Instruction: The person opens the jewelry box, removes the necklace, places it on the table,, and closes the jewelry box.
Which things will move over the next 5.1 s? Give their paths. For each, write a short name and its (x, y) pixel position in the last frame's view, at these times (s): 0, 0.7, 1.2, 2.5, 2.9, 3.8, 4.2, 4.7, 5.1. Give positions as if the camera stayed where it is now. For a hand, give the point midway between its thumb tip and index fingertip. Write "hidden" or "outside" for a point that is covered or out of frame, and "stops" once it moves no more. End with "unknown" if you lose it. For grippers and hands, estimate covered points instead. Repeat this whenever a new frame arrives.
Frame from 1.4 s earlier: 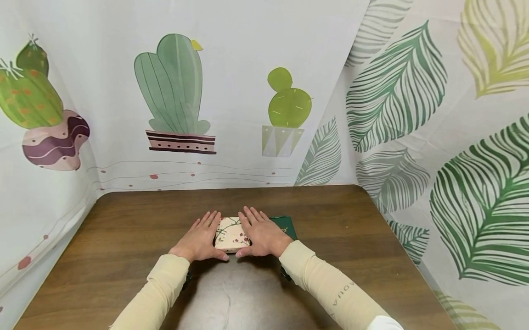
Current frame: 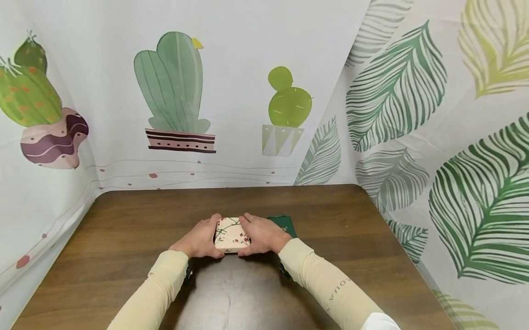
cream floral box lid: (232, 234) (231, 234) (231, 231) (229, 222) (229, 220) (228, 217) (229, 215) (228, 213) (228, 211)
left hand: (223, 238) (222, 238) (222, 235) (219, 226) (218, 222) (218, 219) (219, 217) (218, 214) (218, 212)
right hand: (241, 236) (240, 235) (241, 232) (238, 222) (238, 220) (239, 217) (239, 216) stops

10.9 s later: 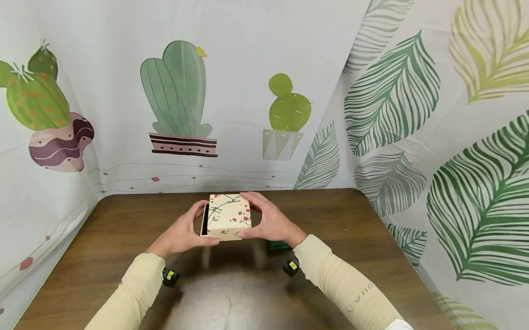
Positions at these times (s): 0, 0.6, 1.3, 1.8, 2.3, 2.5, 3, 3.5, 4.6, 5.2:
cream floral box lid: (229, 214) (232, 216) (235, 218) stops
cream jewelry box base with black lining: (219, 229) (211, 226) (208, 228) (203, 230) (198, 230) (196, 231) (194, 233) (188, 236) (181, 241) (180, 243)
left hand: (215, 221) (211, 225) (204, 228) (198, 231) (192, 232) (191, 233) (188, 235) (183, 237) (174, 242) (174, 243)
right hand: (240, 215) (243, 217) (246, 218) stops

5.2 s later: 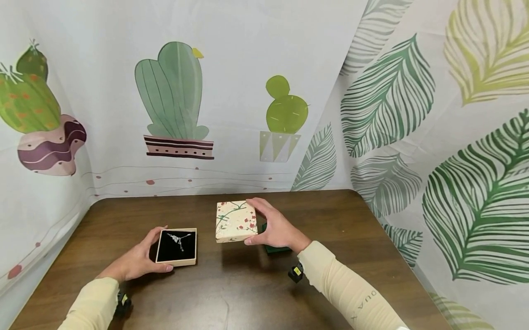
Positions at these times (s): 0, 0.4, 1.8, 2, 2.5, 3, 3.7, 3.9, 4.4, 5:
cream floral box lid: (236, 221) (234, 221) (234, 225) (234, 226) (236, 227) (233, 230) (232, 232) (232, 234) (232, 237) (231, 239)
right hand: (246, 221) (244, 222) (243, 224) (242, 225) (242, 226) (240, 228) (239, 230) (238, 232) stops

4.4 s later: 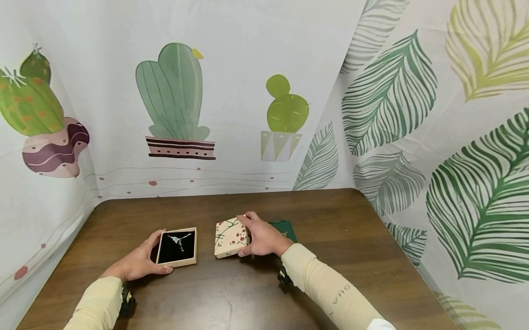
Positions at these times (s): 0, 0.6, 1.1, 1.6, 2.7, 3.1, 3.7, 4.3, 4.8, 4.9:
right hand: (239, 234) (239, 235) (242, 239) (243, 241) (234, 241) (231, 237) (218, 236) (204, 238) (191, 245) (189, 246)

